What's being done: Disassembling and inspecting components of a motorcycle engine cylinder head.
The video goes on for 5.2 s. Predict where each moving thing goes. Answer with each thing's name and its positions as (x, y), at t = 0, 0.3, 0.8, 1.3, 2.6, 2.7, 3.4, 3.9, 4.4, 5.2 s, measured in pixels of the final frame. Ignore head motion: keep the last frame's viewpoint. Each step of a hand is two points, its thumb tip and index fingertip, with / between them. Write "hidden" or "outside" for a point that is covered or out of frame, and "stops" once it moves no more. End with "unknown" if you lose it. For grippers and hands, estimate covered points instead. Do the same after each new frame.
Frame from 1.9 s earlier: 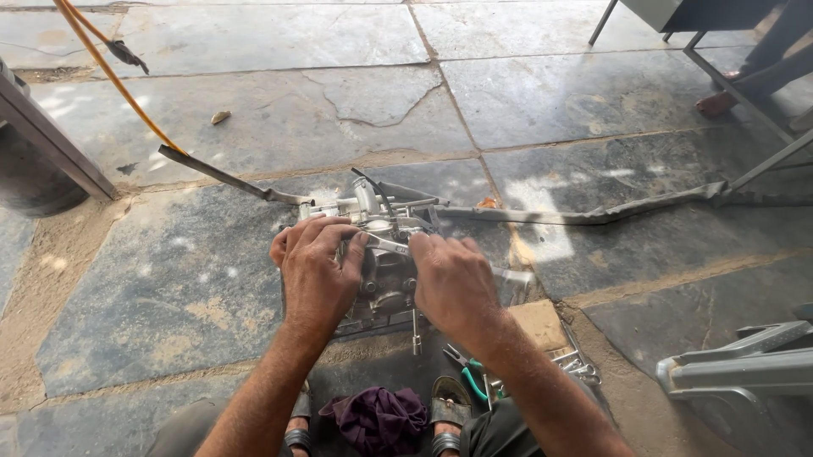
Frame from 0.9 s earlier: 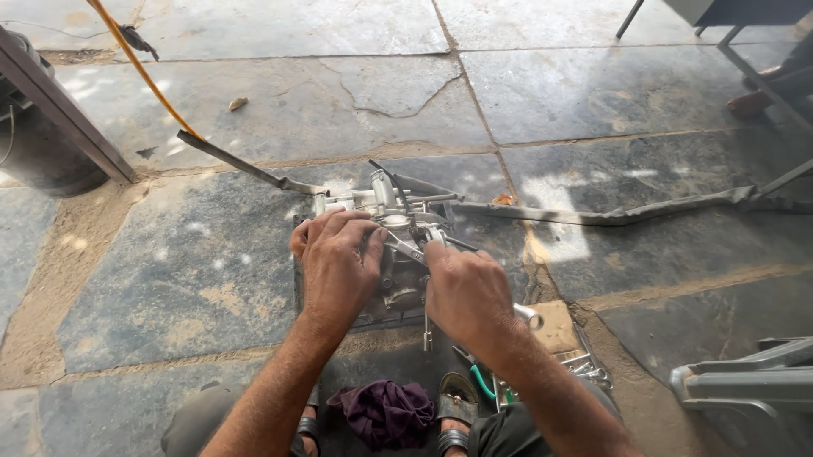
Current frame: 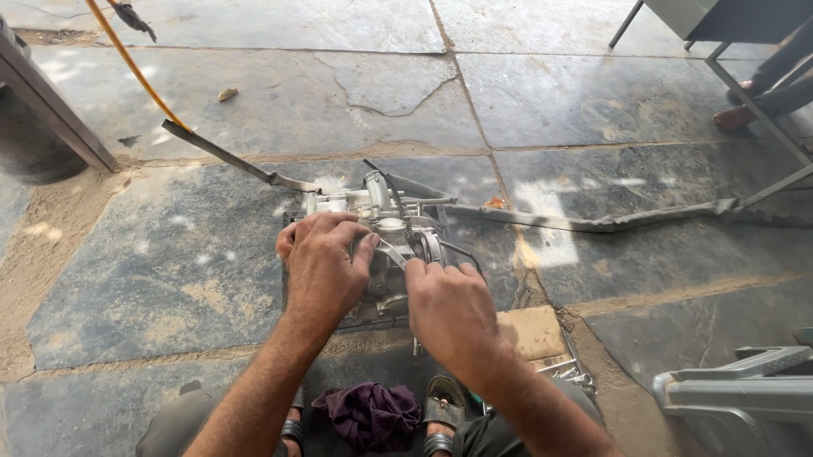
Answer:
long silver ring spanner: (443, 289) (446, 252) (428, 181) (452, 265) (438, 198) (442, 197) (443, 208) (442, 284) (436, 195) (457, 212)
right hand: (421, 278)/(423, 280) (429, 255)/(430, 257) (414, 199)/(400, 202) (428, 253)/(428, 262) (423, 207)/(409, 209) (422, 210)/(412, 212) (423, 215)/(405, 214) (419, 271)/(415, 265) (413, 204)/(399, 210) (427, 222)/(409, 220)

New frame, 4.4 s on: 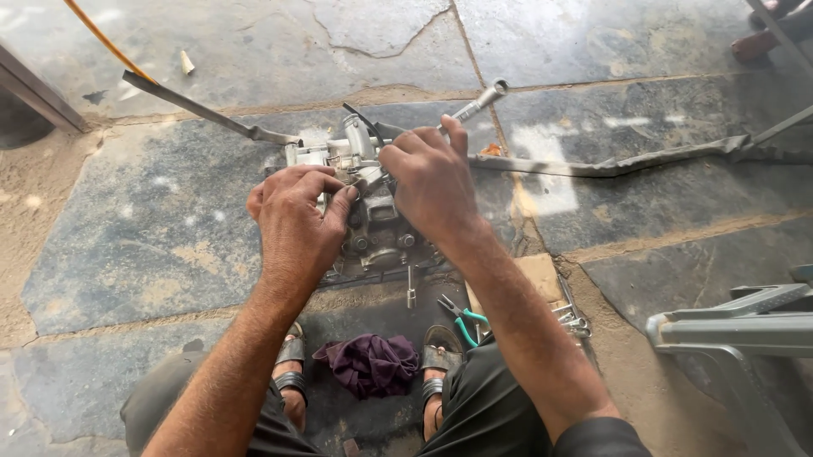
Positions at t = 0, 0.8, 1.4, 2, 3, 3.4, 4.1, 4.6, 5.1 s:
long silver ring spanner: (427, 141) (451, 159) (448, 155) (451, 218) (503, 222) (497, 236) (495, 199) (461, 299) (466, 210)
left hand: (353, 196)/(343, 195) (363, 192)/(352, 189) (358, 192)/(353, 188) (363, 191)/(357, 188) (416, 235)/(405, 228) (411, 236)/(400, 232) (415, 228)/(403, 227) (413, 225)/(400, 224) (406, 222)/(395, 221)
right hand: (402, 152)/(387, 159) (417, 172)/(398, 169) (396, 169)/(385, 176) (413, 213)/(407, 191) (445, 229)/(453, 223) (429, 231)/(447, 239) (427, 212)/(439, 215) (421, 239)/(418, 256) (438, 213)/(418, 206)

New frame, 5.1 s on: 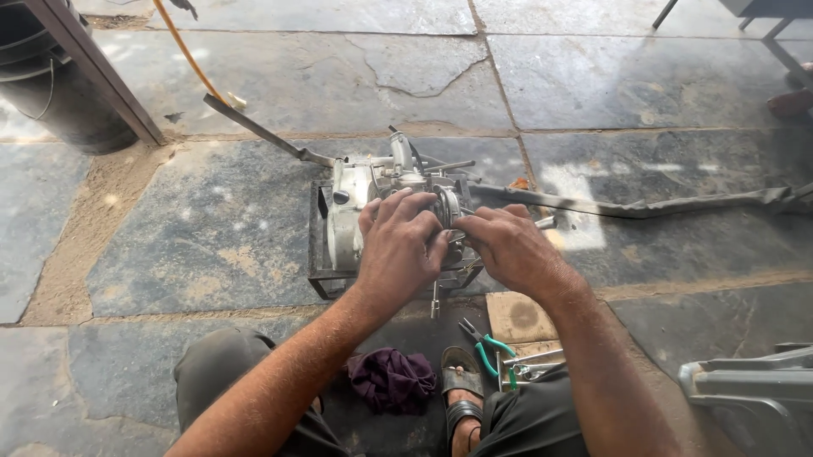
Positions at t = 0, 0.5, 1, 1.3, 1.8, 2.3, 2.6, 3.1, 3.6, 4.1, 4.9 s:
long silver ring spanner: (499, 232) (486, 302) (513, 223) (484, 295) (490, 292) (498, 214) (475, 310) (496, 209) (514, 240) (473, 317) (497, 289)
left hand: (443, 239)/(433, 237) (438, 239)/(433, 232) (438, 243)/(427, 239) (420, 242)/(417, 238) (402, 243)/(396, 242) (402, 247)/(396, 248) (419, 245)/(413, 241) (414, 243)/(404, 246) (428, 246)/(416, 244) (432, 246)/(425, 237) (427, 237)/(421, 232)
right hand: (474, 233)/(456, 225) (448, 258)/(455, 255) (471, 240)/(457, 228) (453, 278)/(458, 270) (453, 274)/(458, 267) (445, 239)/(434, 241) (452, 288)/(451, 274) (442, 237)/(438, 237) (461, 251)/(459, 248) (456, 272)/(459, 257) (453, 253)/(454, 242)

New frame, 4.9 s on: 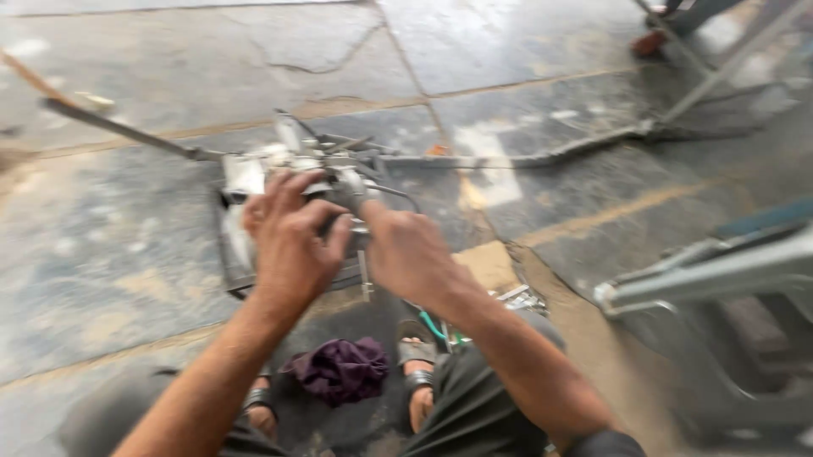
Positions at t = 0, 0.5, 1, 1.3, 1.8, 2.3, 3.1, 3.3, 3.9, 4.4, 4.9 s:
long silver ring spanner: (423, 264) (422, 203) (429, 229) (404, 197) (408, 276) (416, 172) (419, 176) (397, 292) (416, 188) (428, 223) (396, 287)
right hand: (374, 236)/(372, 225) (380, 221)/(374, 217) (389, 225)/(373, 208) (380, 216)/(360, 209) (372, 250)/(373, 232) (382, 201)/(367, 201) (388, 207)/(377, 208) (371, 259)/(375, 244) (377, 216)/(369, 219) (385, 225)/(377, 225) (374, 259)/(378, 240)

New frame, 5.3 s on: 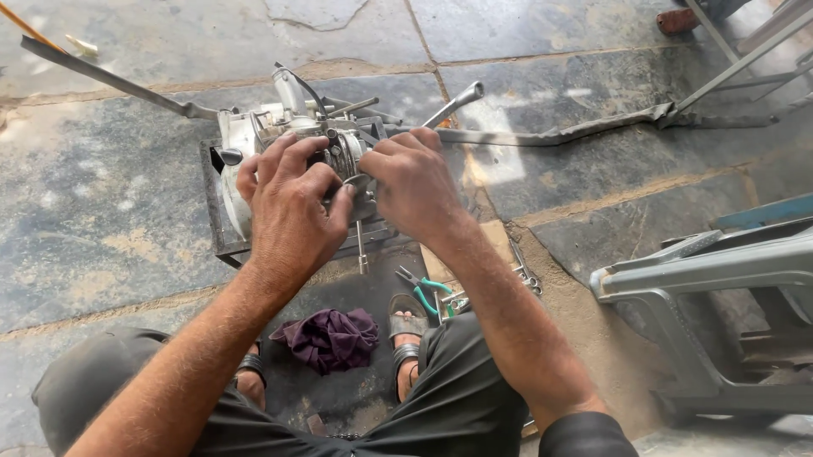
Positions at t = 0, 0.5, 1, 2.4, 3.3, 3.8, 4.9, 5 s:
long silver ring spanner: (414, 137) (379, 266) (435, 139) (426, 173) (423, 135) (439, 169) (419, 142) (409, 136)
right hand: (384, 170)/(365, 171) (354, 227)/(367, 213) (379, 186)/(373, 183) (373, 181)/(365, 175) (363, 174)/(352, 168) (378, 179)/(368, 171) (380, 169)/(362, 169) (377, 164)/(357, 171)

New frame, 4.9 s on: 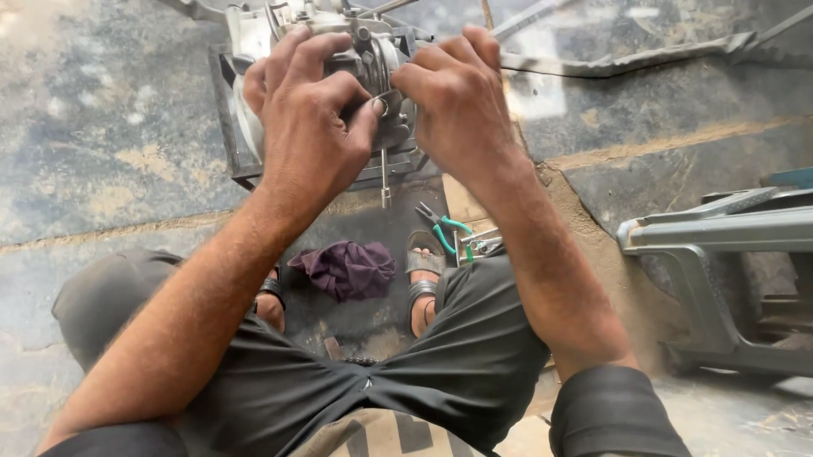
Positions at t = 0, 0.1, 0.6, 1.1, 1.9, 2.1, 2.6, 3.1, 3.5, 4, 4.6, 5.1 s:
long silver ring spanner: (470, 52) (459, 43) (480, 113) (456, 167) (434, 187) (479, 103) (432, 196) (458, 156) (492, 102) (454, 164) (456, 114) (425, 168)
right hand: (418, 83)/(397, 81) (416, 76)/(393, 82) (427, 119)/(420, 112) (410, 137)/(411, 122) (400, 146)/(411, 130) (421, 111)/(416, 110) (399, 151)/(404, 129) (405, 125)/(401, 114) (424, 111)/(418, 112) (406, 145)/(402, 133) (420, 112)/(396, 86) (393, 143)/(402, 130)

